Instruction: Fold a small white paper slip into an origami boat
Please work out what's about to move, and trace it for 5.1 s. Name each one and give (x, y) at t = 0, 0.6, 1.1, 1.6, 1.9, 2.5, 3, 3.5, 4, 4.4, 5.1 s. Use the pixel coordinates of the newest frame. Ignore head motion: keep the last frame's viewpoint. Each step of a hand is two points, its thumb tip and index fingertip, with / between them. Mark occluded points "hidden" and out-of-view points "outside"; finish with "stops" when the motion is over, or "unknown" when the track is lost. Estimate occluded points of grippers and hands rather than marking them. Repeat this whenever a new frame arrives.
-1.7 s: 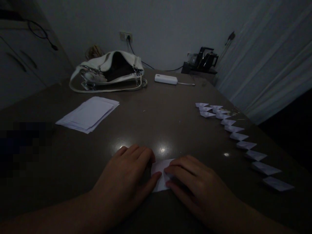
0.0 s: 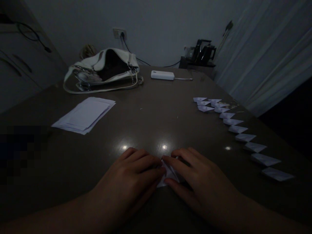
small white folded paper slip: (167, 173) (167, 174) (167, 173) (167, 173) (167, 173) (167, 173) (168, 173) (162, 176) (163, 177) (166, 176) (165, 176)
left hand: (160, 178)/(169, 174) (160, 176)/(169, 174) (159, 177)/(168, 175) (159, 177)/(168, 175) (159, 177)/(168, 175) (160, 175)/(169, 173) (161, 178)/(165, 177) (156, 172)/(163, 173) (160, 166)/(163, 163) (161, 155)/(162, 155) (161, 166)/(158, 168)
right hand: (170, 176)/(164, 163) (177, 171)/(167, 167) (177, 170)/(166, 167) (177, 172)/(167, 168) (177, 171)/(167, 168) (177, 171)/(166, 166) (176, 171)/(166, 168) (171, 170)/(166, 167) (167, 169)/(168, 167) (166, 171)/(166, 167) (166, 171)/(167, 163)

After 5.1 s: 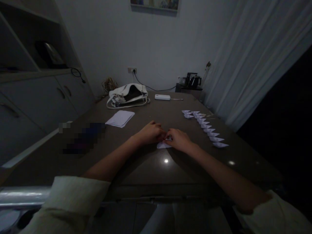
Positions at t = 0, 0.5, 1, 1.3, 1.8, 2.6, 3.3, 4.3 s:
small white folded paper slip: (164, 144) (163, 144) (163, 144) (163, 144) (167, 137) stops
left hand: (162, 138)/(160, 139) (158, 140)/(158, 142) (155, 143)/(155, 145) (157, 144)/(155, 143) (162, 139)/(162, 135) (163, 138)/(164, 138) (164, 138)/(163, 138) (164, 138)/(166, 138)
right hand: (164, 141)/(165, 139) (165, 141)/(165, 139) (165, 141)/(165, 140) (164, 141)/(164, 140) (167, 132)/(168, 131) (167, 132)/(168, 132) (169, 136)/(168, 138) (169, 137)/(167, 139)

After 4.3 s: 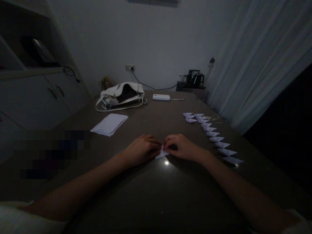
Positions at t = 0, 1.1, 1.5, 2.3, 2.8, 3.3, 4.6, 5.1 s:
left hand: (160, 152)/(163, 150) (160, 152)/(163, 150) (158, 152)/(163, 150) (160, 152)/(162, 151) (161, 161)/(164, 150) (160, 155)/(163, 151) (160, 148)/(161, 148) (152, 153)/(150, 156)
right hand: (167, 150)/(164, 152) (167, 144)/(164, 145) (163, 143)/(163, 144) (174, 150)/(175, 149) (169, 159)/(165, 150) (166, 157)/(166, 152) (180, 147)/(170, 153) (182, 148)/(173, 153)

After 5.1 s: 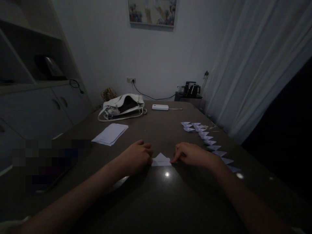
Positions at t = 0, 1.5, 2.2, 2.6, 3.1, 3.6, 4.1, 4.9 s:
small white folded paper slip: (161, 161) (163, 156) (163, 156) (164, 156) (162, 151) (161, 151) (160, 154) (162, 155)
left hand: (152, 162)/(149, 165) (159, 157)/(160, 150) (160, 160)/(165, 148) (162, 161)/(166, 153) (159, 154)/(163, 155) (159, 153)/(164, 156) (160, 154)/(162, 163) (161, 154)/(163, 168)
right hand: (180, 157)/(172, 163) (162, 153)/(160, 147) (162, 152)/(161, 143) (161, 151)/(159, 142) (160, 152)/(160, 149) (162, 151)/(160, 150) (161, 151)/(161, 151) (163, 148)/(163, 151)

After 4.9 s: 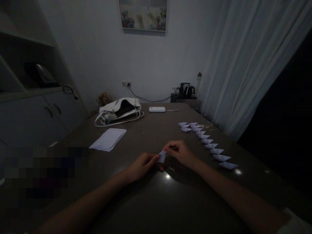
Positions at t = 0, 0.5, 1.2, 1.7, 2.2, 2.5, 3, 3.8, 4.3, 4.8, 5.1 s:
small white folded paper slip: (162, 157) (168, 143) (162, 160) (161, 159) (160, 159) (161, 158) (161, 156) (161, 155) (161, 154) (160, 148) (160, 145)
left hand: (161, 156)/(163, 170) (159, 153)/(161, 165) (161, 161)/(157, 169) (161, 157)/(158, 166) (159, 159)/(154, 169) (160, 157)/(156, 167) (158, 156)/(155, 163) (157, 156)/(155, 156) (155, 154)/(154, 154) (152, 148)/(151, 150) (151, 147)/(151, 148)
right hand: (163, 149)/(163, 153) (173, 136)/(173, 140) (159, 160)/(160, 161) (164, 150)/(165, 152) (159, 159)/(159, 160) (162, 152)/(162, 155) (165, 149)/(165, 151) (161, 153)/(159, 154) (161, 153)/(155, 151) (164, 147)/(159, 145) (167, 144)/(162, 143)

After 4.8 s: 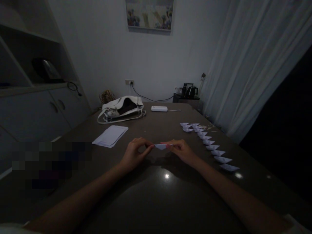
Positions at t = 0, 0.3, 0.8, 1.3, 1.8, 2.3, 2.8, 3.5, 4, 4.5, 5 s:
small white folded paper slip: (161, 147) (162, 144) (161, 145) (161, 153) (160, 155) (161, 154) (161, 156) (163, 157) (163, 160) (158, 151) (160, 153)
left hand: (153, 147)/(152, 148) (152, 145)/(152, 146) (153, 147)/(154, 147) (158, 151)/(163, 152) (162, 161)/(160, 155) (161, 158)/(160, 153) (161, 161)/(162, 151) (161, 163)/(164, 153) (161, 160)/(161, 158) (159, 152)/(157, 154) (158, 154)/(160, 152)
right hand: (165, 146)/(160, 144) (168, 143)/(163, 142) (168, 142)/(166, 141) (165, 149)/(162, 148) (161, 155)/(159, 151) (162, 154)/(158, 146) (164, 153)/(161, 145) (162, 158)/(160, 147) (161, 160)/(158, 148) (161, 156)/(162, 151) (161, 154)/(162, 154)

